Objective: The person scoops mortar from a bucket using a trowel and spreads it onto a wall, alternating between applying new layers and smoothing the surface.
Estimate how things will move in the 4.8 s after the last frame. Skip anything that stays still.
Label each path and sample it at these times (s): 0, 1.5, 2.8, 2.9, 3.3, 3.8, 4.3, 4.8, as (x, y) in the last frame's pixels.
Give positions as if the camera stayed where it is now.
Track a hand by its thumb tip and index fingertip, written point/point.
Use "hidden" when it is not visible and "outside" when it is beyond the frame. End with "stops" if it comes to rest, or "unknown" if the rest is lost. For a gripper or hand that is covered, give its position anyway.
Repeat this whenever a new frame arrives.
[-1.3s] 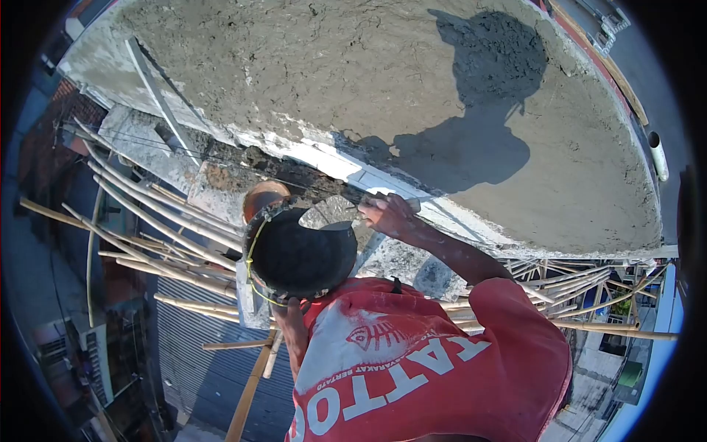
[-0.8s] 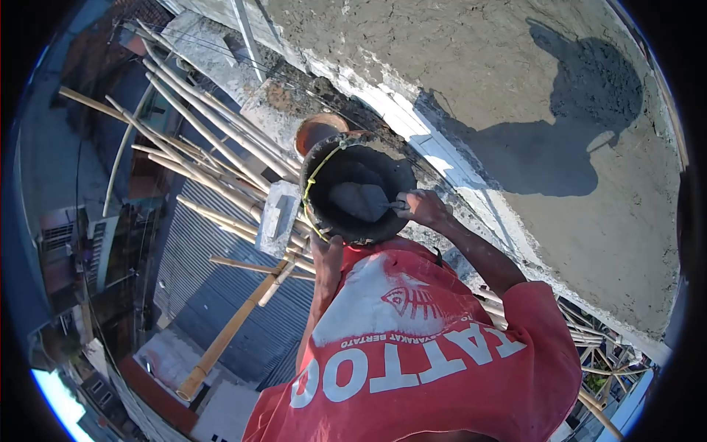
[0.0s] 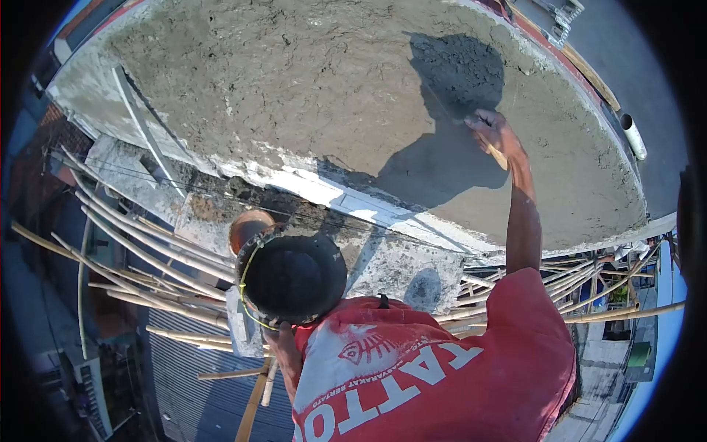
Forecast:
black mortar bucket with yellow cord handle: (292, 276) (289, 274) (279, 275) (279, 275) (275, 272) (240, 274) (218, 288) (231, 272)
pointed trowel with wooden handle: (460, 119) (333, 193) (298, 273) (293, 262) (285, 285) (257, 276) (235, 104) (252, 254)
left hand: (286, 320)/(275, 306) (284, 323)/(274, 309) (282, 325)/(274, 316) (281, 323)/(271, 314) (277, 319)/(265, 308) (247, 322)/(238, 310) (226, 328)/(224, 325) (237, 320)/(227, 309)
right hand: (468, 118)/(476, 131) (370, 179)/(376, 182) (310, 282)/(301, 278) (310, 263)/(307, 257) (302, 285)/(304, 274) (282, 268)/(287, 258) (240, 107)/(251, 110) (263, 250)/(257, 243)

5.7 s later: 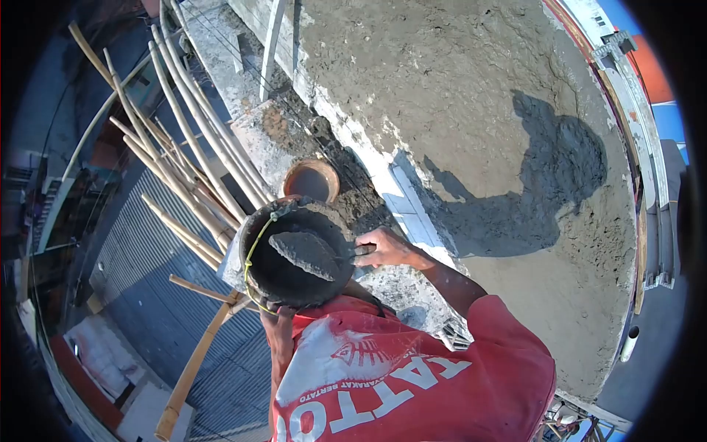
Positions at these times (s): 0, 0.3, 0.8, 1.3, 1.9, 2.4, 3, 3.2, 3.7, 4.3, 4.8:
black mortar bucket with yellow cord handle: (297, 253) (293, 261) (313, 250) (317, 259) (315, 261) (322, 261) (318, 276) (314, 277) (322, 268) (324, 263) (329, 273)
pointed trowel with wooden handle: (320, 256) (383, 120) (344, 237) (326, 272) (373, 174) (394, 207) (333, 283) (341, 279) (383, 228) (379, 241) (349, 254)
left hand: (286, 307)/(277, 290) (282, 313)/(273, 299) (294, 301)/(287, 285) (302, 308)/(290, 291) (303, 314)/(291, 297) (308, 311)/(292, 295) (317, 314)/(291, 303) (314, 312)/(292, 304) (308, 314)/(297, 297) (309, 311)/(297, 294) (315, 320)/(299, 301)
right hand: (358, 262)/(359, 257) (386, 128)/(393, 134) (364, 254)/(361, 238) (347, 280)/(348, 269) (387, 177)/(394, 180) (426, 232)/(426, 213) (350, 290)/(351, 278) (359, 288)/(364, 277) (411, 234)/(415, 231) (413, 258)/(415, 241) (365, 265)/(358, 257)

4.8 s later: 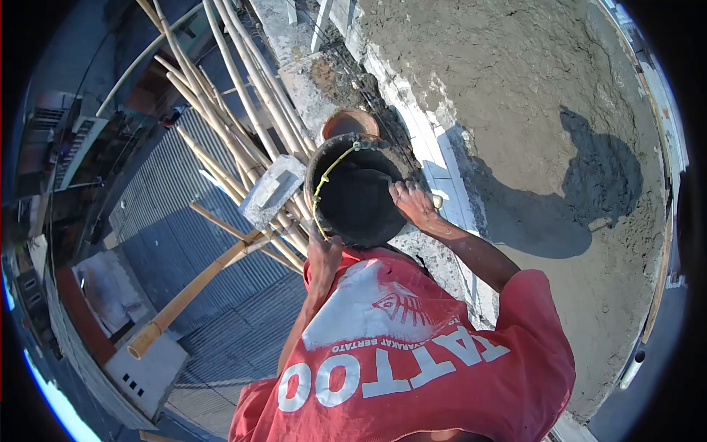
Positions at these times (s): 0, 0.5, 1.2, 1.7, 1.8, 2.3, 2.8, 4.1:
black mortar bucket with yellow cord handle: (359, 191) (361, 194) (357, 188) (354, 182) (358, 183) (376, 193) (362, 185) (366, 189)
pointed trowel with wooden handle: (381, 186) (368, 211) (428, 83) (481, 126) (419, 170) (371, 213) (389, 192) (382, 196)
left hand: (334, 239)/(321, 218) (337, 240)/(326, 220) (331, 233)/(322, 214) (329, 232)/(319, 217) (330, 231)/(322, 213) (347, 232)/(336, 211) (333, 227)/(328, 212) (339, 235)/(330, 216)
right hand: (395, 200)/(389, 191) (395, 225)/(400, 216) (461, 96)/(458, 98) (500, 158)/(507, 146) (447, 192)/(448, 176) (384, 226)/(385, 214) (427, 212)/(430, 200) (398, 206)/(396, 198)

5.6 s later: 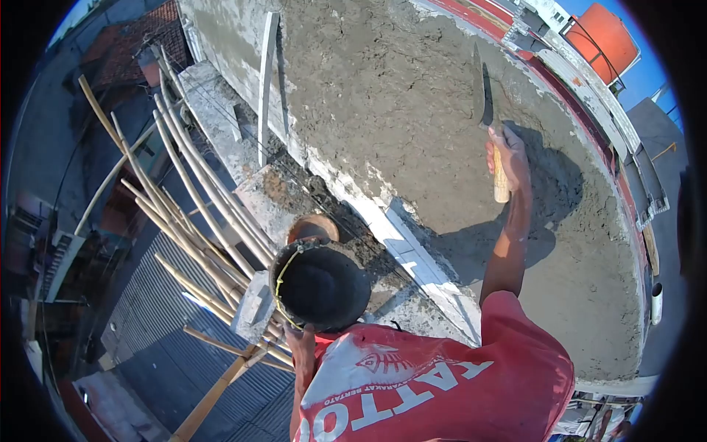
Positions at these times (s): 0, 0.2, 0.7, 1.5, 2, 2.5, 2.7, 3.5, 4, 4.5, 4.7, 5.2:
black mortar bucket with yellow cord handle: (319, 287) (323, 285) (332, 291) (330, 287) (329, 287) (333, 293) (331, 292) (320, 283) (335, 291) stops
pointed trowel with wooden handle: (486, 113) (380, 239) (335, 310) (414, 34) (386, 231) (338, 310) (344, 294) (440, 65) (346, 282) (359, 308) (368, 296) (463, 67)
left hand: (308, 324)/(297, 316) (310, 326)/(301, 319) (320, 334)/(308, 321) (317, 325)/(306, 315) (319, 327)/(306, 318) (319, 337)/(309, 324) (316, 334)/(307, 323) (305, 321)/(294, 311) (321, 332)/(309, 320) (326, 339)/(315, 328) (325, 336)/(314, 326) (321, 334)/(308, 323)
right hand: (490, 128)/(491, 142) (407, 253)/(411, 245) (351, 314)/(351, 305) (425, 38)/(426, 51) (415, 248)/(415, 239) (357, 312)/(353, 303) (377, 298)/(373, 286) (444, 77)/(447, 88) (361, 292)/(360, 283) (383, 312)/(387, 304) (402, 302)/(405, 292) (475, 77)/(475, 89)

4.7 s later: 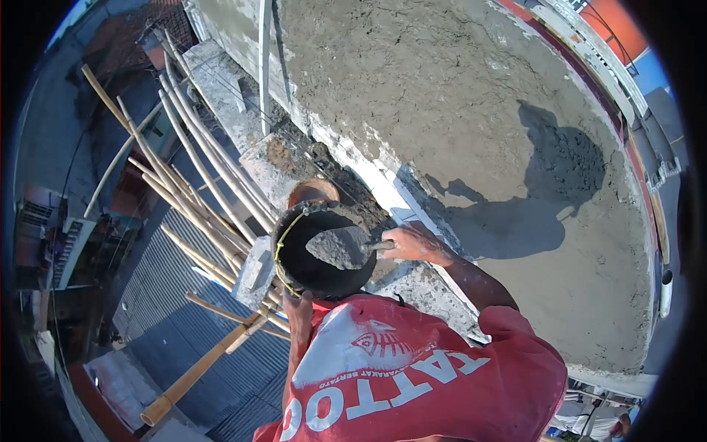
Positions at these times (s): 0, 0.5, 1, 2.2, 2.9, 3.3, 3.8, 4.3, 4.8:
black mortar bucket with yellow cord handle: (325, 251) (321, 249) (325, 246) (315, 242) (329, 247) (344, 255) (351, 258) (311, 263) (320, 248)
pointed trowel with wooden handle: (351, 248) (433, 6) (378, 197) outside (342, 238) (357, 249) (356, 266) (375, 179) (372, 217)
left hand: (308, 291)/(299, 281) (305, 289)/(294, 277) (309, 285)/(298, 274) (300, 282)/(289, 272) (311, 284)/(300, 274) (328, 296)/(317, 288) (330, 298)/(317, 287) (297, 304)/(288, 296) (302, 290)/(294, 283)
right hand: (387, 255)/(392, 245) (446, 14)/(450, 28) (410, 219)/(410, 205) (395, 0)/(400, 12) (354, 241)/(351, 237) (371, 252)/(372, 245) (378, 279)/(384, 272) (391, 186)/(399, 190) (400, 239)/(400, 227)

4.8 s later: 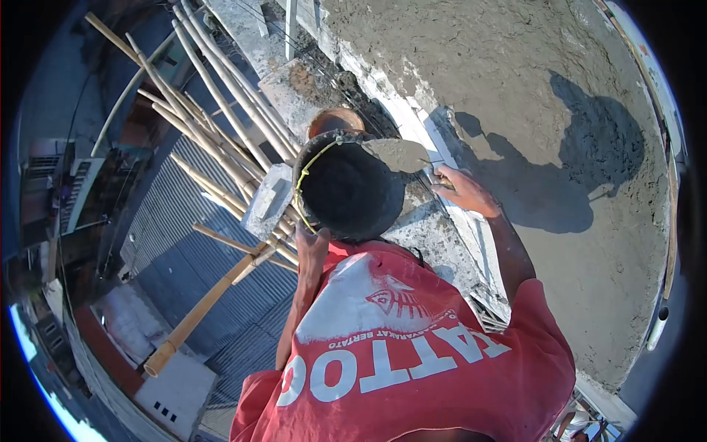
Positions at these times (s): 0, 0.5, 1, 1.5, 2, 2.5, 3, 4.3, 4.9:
black mortar bucket with yellow cord handle: (348, 187) (360, 193) (380, 194) (367, 191) (331, 183) (334, 180) (339, 193) (357, 189) (360, 190)
pointed trowel with wooden handle: (411, 160) (367, 187) (380, 204) (374, 199) (396, 109) (463, 114) (376, 189) (419, 166) (463, 154)
left hand: (324, 232)/(314, 222) (330, 235)/(322, 223) (348, 231)/(334, 215) (338, 233)/(328, 219) (310, 227)/(303, 216) (316, 222)/(303, 213) (340, 224)/(315, 212) (328, 228)/(320, 214) (333, 230)/(320, 219)
right hand: (438, 189)/(440, 176) (382, 196)/(374, 182) (393, 216)/(396, 216) (399, 213)/(408, 207) (416, 118)/(424, 118) (478, 136)/(482, 127) (388, 197)/(378, 191) (467, 176)/(466, 172) (483, 190)/(489, 173)

